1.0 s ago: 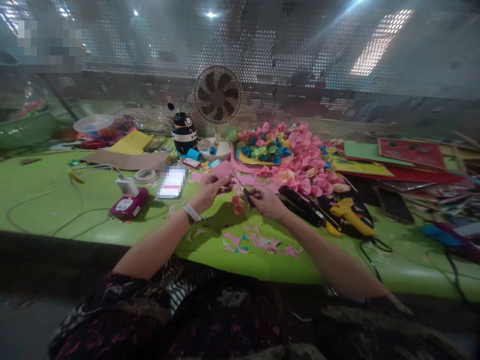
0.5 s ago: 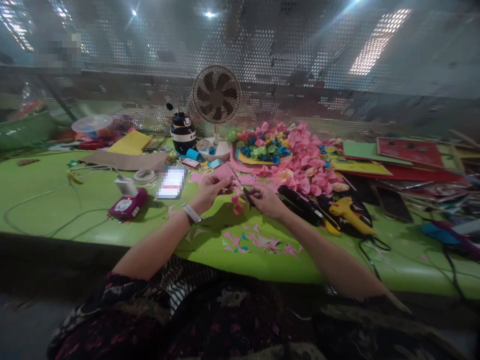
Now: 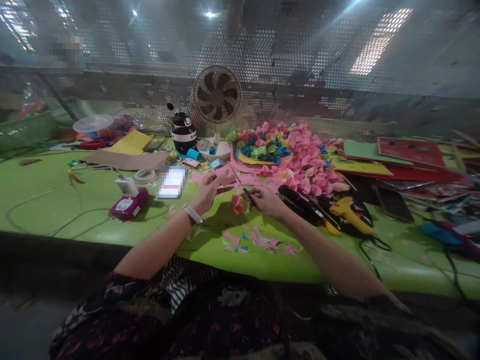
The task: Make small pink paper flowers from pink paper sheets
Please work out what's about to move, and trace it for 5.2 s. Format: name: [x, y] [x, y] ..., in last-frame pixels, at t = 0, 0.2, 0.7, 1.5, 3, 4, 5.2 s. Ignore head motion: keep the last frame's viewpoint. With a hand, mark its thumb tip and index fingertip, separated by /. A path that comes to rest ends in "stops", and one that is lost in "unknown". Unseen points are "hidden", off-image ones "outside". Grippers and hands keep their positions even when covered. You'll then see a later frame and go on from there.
black-handled scissors: [246, 193] [246, 197] [245, 198] [257, 201] hidden hidden [254, 208]
small pink paper square: [226, 176] [223, 180] [219, 181] [209, 181] stops
narrow pink paper strip: hidden hidden hidden [234, 199] [240, 192] [243, 191] [248, 186]
left hand: [230, 173]/[229, 176] [226, 170]/[227, 171] [222, 171]/[224, 171] [231, 196]/[225, 197] [240, 193]/[239, 192] [242, 197]/[239, 196] [246, 196]/[243, 200]
right hand: [237, 196]/[246, 199] [236, 198]/[244, 202] [238, 200]/[244, 206] [259, 207]/[268, 206] [243, 197]/[242, 198] [248, 193]/[248, 195] [252, 180]/[247, 189]

